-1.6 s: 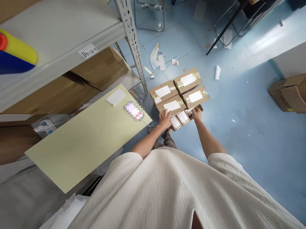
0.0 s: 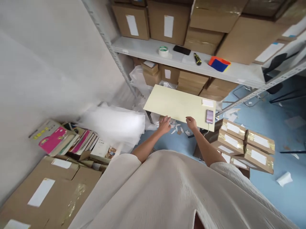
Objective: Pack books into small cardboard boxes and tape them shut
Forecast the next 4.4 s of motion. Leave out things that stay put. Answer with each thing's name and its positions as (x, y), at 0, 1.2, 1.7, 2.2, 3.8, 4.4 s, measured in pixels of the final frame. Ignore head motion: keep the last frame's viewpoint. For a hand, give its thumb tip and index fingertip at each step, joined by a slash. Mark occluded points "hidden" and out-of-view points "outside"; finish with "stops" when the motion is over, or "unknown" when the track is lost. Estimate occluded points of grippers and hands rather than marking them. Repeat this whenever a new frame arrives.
pink and grey book: (49, 137) (49, 137) (49, 137) (53, 142) (156, 101) (176, 99)
left hand: (170, 125)/(171, 118) (125, 145)/(119, 142) (101, 152)/(93, 148) (70, 154)/(60, 151) (156, 113)/(152, 111) (167, 108)/(166, 105)
right hand: (187, 120)/(185, 118) (132, 123)/(131, 124) (109, 130)/(109, 130) (69, 138)/(72, 135) (164, 103)/(166, 104) (179, 106)/(182, 106)

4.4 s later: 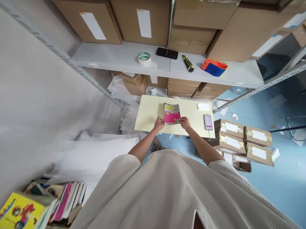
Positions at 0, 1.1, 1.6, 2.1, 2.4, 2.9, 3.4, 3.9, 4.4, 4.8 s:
pink and grey book: (172, 114) (174, 111) (174, 111) (180, 109) (170, 106) (167, 110) (168, 110) (181, 111) (174, 106) (165, 107)
left hand: (164, 125)/(162, 121) (171, 119)/(170, 114) unknown
right hand: (177, 120)/(180, 119) (178, 116)/(179, 115) (178, 116)/(178, 117) (182, 112)/(183, 113) (172, 111)/(172, 113) (173, 117)/(173, 117) (172, 117)/(174, 115) (186, 117)/(187, 117) (174, 110)/(175, 113) (165, 109)/(163, 112)

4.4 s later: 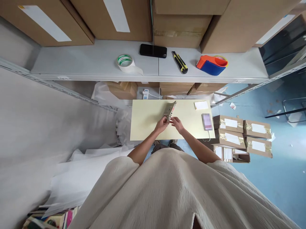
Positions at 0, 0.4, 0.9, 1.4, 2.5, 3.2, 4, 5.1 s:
pink and grey book: (170, 112) (160, 113) (156, 115) (143, 111) stops
orange and blue tape dispenser: (212, 65) (212, 65) (212, 65) (212, 65) (212, 65) (211, 79) (197, 119) (200, 125)
left hand: (170, 121)/(168, 118) (155, 121)/(154, 115) (153, 131)/(155, 125) (141, 130)/(142, 122) (155, 126)/(156, 119) (167, 130)/(169, 124) (172, 137)/(172, 132) (139, 172)/(136, 165)
right hand: (170, 117)/(171, 119) (161, 117)/(159, 120) (162, 129)/(161, 123) (149, 128)/(148, 120) (200, 87)/(202, 78) (209, 89)/(210, 84) (194, 125)/(193, 123) (146, 148)/(145, 150)

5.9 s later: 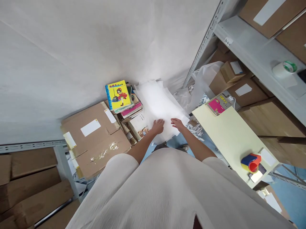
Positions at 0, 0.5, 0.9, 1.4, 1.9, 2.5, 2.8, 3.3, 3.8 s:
white foam wrapping sheet: (162, 108) (162, 108) (162, 109) (161, 109) (161, 109) (176, 111) (199, 117) (221, 130) (222, 131)
left hand: (162, 127)/(165, 121) (161, 130)/(168, 126) (162, 131)/(169, 126) (164, 130)/(168, 126) (164, 128)/(167, 127) (178, 121)/(179, 117) (193, 124)/(194, 119) (208, 131)/(209, 126) (206, 132)/(207, 128)
right hand: (170, 120)/(171, 120) (170, 119)/(172, 119) (170, 118)/(171, 116) (169, 118)/(171, 118) (168, 115)/(169, 116) (194, 123)/(193, 121) (211, 130)/(210, 124) (232, 142)/(231, 137) (227, 144)/(226, 139)

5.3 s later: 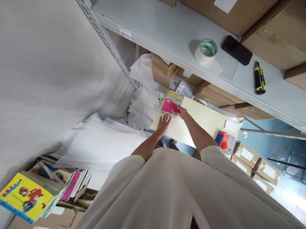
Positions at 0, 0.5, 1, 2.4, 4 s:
pink and grey book: hidden (171, 103) (183, 97) (189, 124) (187, 124)
white foam wrapping sheet: (176, 127) (175, 127) (176, 124) (198, 127) (192, 122)
left hand: (167, 129)/(171, 117) (167, 129)/(172, 117) (167, 128)/(169, 116) (176, 133)/(181, 124) (182, 130)/(186, 124)

